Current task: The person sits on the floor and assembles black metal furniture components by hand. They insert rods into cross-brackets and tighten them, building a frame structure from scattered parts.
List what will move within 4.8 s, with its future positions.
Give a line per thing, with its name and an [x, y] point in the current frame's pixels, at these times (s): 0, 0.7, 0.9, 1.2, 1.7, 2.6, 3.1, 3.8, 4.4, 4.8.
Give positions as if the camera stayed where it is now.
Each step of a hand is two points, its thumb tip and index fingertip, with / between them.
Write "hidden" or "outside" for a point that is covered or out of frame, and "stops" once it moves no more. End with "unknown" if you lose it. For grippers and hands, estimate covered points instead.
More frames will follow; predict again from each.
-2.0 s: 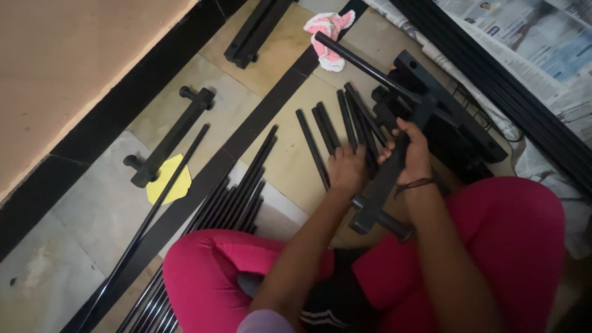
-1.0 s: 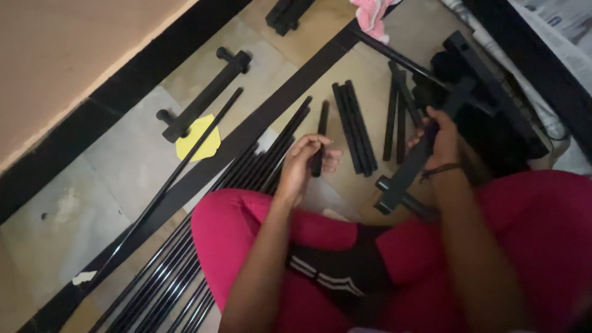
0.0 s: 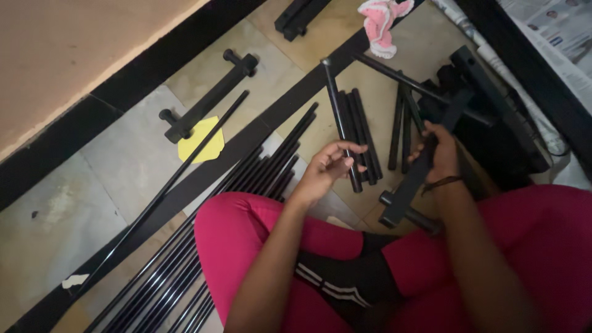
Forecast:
short black metal rod: [341, 125] [304, 130] [288, 132] [304, 144] [330, 150] [331, 149] [335, 152] [332, 152] [337, 158] [326, 149]
left hand: [352, 159]/[359, 149] [307, 132]/[308, 121] [279, 127]/[287, 120] [278, 126]/[294, 129] [311, 128]/[323, 136] [318, 130]/[323, 138] [326, 133]/[330, 139] [332, 143]/[297, 118] [330, 161]/[337, 147] [324, 155]/[330, 142]

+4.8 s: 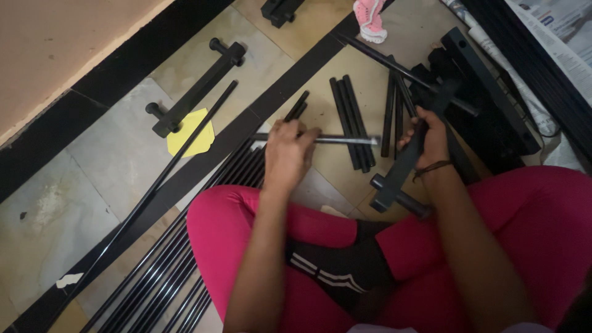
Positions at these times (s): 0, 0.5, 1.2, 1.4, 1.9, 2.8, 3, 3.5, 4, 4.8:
black cross-bracket with rod attached: [414, 146] [397, 136] [367, 124] [360, 120] [358, 121] [371, 104] [370, 107] [372, 103] stops
short black metal rod: [316, 139] [350, 153] [339, 161] [339, 155] [339, 158] [293, 153] [290, 155] [299, 162] [302, 167] [304, 168]
left hand: [314, 145]/[319, 131] [361, 157]/[356, 165] [365, 169]/[353, 157] [363, 167]/[349, 155] [363, 169]/[350, 155] [318, 151]/[314, 138] [327, 158]/[310, 153] [334, 164]/[318, 161] [336, 168]/[323, 165] [336, 166]/[324, 166]
right hand: [421, 106]/[416, 122] [424, 101]/[399, 114] [363, 123]/[364, 127] [354, 130]/[359, 137] [348, 150]/[359, 163] [357, 139]/[370, 140] [360, 138]/[371, 140] [365, 133]/[381, 139] stops

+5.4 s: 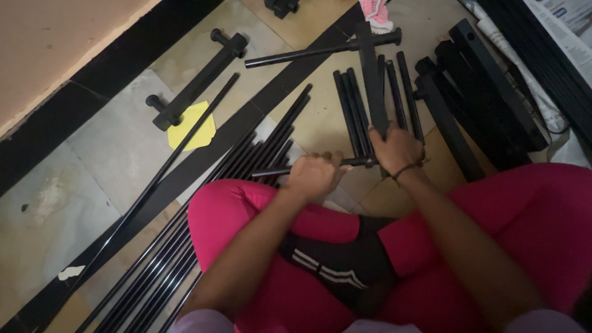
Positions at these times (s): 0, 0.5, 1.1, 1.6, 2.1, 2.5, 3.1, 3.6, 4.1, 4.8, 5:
black cross-bracket with rod attached: [375, 97] [373, 98] [377, 105] [373, 89] [384, 85] [384, 86] [377, 78] [386, 84] [387, 73] [387, 75] [388, 82]
short black metal rod: [310, 167] [311, 173] [309, 170] [310, 171] [315, 169] [313, 163] [319, 171] [314, 164] [323, 167] [318, 167] [317, 163]
left hand: [350, 167]/[336, 160] [351, 170]/[338, 171] [350, 174]/[333, 169] [345, 164]/[332, 180] [351, 170]/[335, 164] [351, 164]/[338, 158] [355, 167]/[346, 169] [351, 167]/[335, 162] [357, 155]/[354, 180] [357, 165]/[345, 163] [355, 162]/[344, 159]
right hand: [370, 129]/[386, 136] [369, 133]/[384, 139] [370, 134]/[381, 146] [369, 125]/[383, 130] [377, 128]/[391, 137] [374, 123]/[388, 133] [374, 119]/[390, 125] [373, 121]/[385, 135] [375, 114]/[392, 117] [379, 114]/[392, 128] [374, 111]/[388, 127]

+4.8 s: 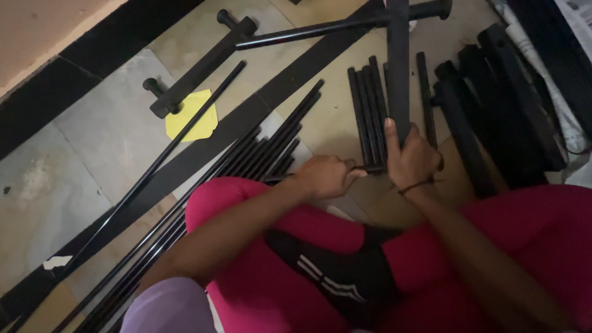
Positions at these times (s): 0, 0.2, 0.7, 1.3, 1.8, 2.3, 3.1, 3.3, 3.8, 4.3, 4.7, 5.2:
black cross-bracket with rod attached: [398, 85] [398, 92] [407, 101] [405, 139] [380, 161] [356, 144] [342, 125] [350, 130] [355, 149] [364, 147] [367, 147] [357, 145]
short black metal rod: [323, 174] [322, 170] [314, 133] [294, 126] [296, 91] [224, 102] [220, 107] [237, 103] [279, 100] [300, 105] [301, 111] [299, 120]
bunch of short black rods: [370, 115] [370, 115] [370, 115] [370, 115] [370, 115] [370, 115] [403, 127] [413, 124] [422, 121] stops
left hand: [363, 175]/[350, 171] [361, 171]/[349, 167] [347, 157]/[339, 137] [323, 143]/[327, 148] [314, 149]/[316, 146] [259, 123]/[275, 144] [257, 121]/[271, 134] [268, 121]/[277, 134] [296, 124]/[289, 121] [325, 125]/[314, 125] [320, 124]/[312, 127] [314, 121]/[313, 127]
right hand: [388, 124]/[399, 138] [382, 121]/[395, 137] [392, 119]/[390, 137] [349, 173]/[342, 164] [421, 132]/[409, 136] [364, 172]/[366, 150] [380, 145]/[377, 123] [391, 141]/[391, 125] [418, 140]/[415, 113] [416, 133]/[430, 116] [445, 104]/[451, 102] [448, 91]/[441, 108]

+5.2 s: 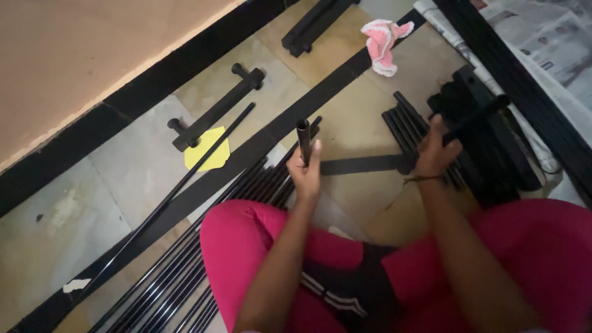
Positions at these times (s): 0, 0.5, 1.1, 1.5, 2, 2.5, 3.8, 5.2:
black cross-bracket with rod attached: [357, 166] [366, 166] [359, 171] [361, 175] [362, 172] [363, 166] [349, 169] [375, 91]
short black metal rod: [304, 143] [305, 150] [304, 150] [302, 157] [301, 158] [312, 136] [295, 146] outside
left hand: [318, 144]/[317, 149] [321, 152]/[306, 169] [316, 148]/[315, 158] [319, 155]/[312, 167] [316, 161]/[309, 175] [327, 143]/[324, 154] [312, 181]/[302, 163] [331, 160]/[305, 137]
right hand: [436, 117]/[431, 133] [437, 131]/[437, 150] [430, 132]/[429, 142] [424, 135]/[421, 149] [420, 145]/[425, 158] [420, 131]/[425, 139] [398, 162]/[409, 148] [371, 115]/[376, 109]

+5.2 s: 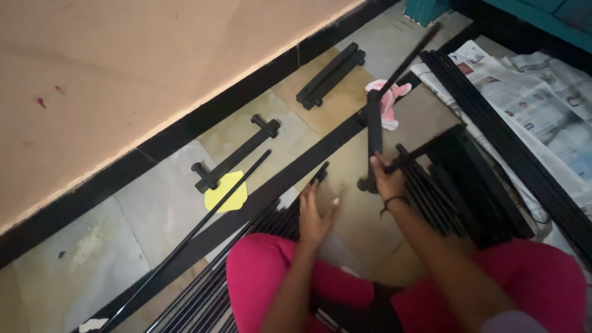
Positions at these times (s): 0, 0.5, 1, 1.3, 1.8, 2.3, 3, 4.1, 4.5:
black cross-bracket with rod attached: [375, 139] [353, 122] [351, 130] stops
short black metal rod: [407, 61] [354, 54] [350, 51] [350, 68] stops
black cross-bracket with two feet: [237, 156] [237, 156] [237, 156] [237, 156] [237, 156] [238, 159] [324, 203] [368, 230] [378, 237]
left hand: [338, 201]/[314, 179] [341, 207]/[323, 187] [339, 209]/[326, 193] [336, 212]/[327, 197] [297, 192]/[287, 179] [228, 172]/[223, 160] [282, 215]/[285, 200] [350, 236]/[360, 209] [359, 238]/[356, 231]
right hand: [372, 160]/[376, 155] [348, 157]/[358, 144] [349, 176]/[381, 150] [353, 223]/[371, 192] [334, 251]/[344, 212] [340, 258]/[344, 213] [371, 230]/[372, 201] [421, 227]/[419, 223] [440, 202]/[443, 200]

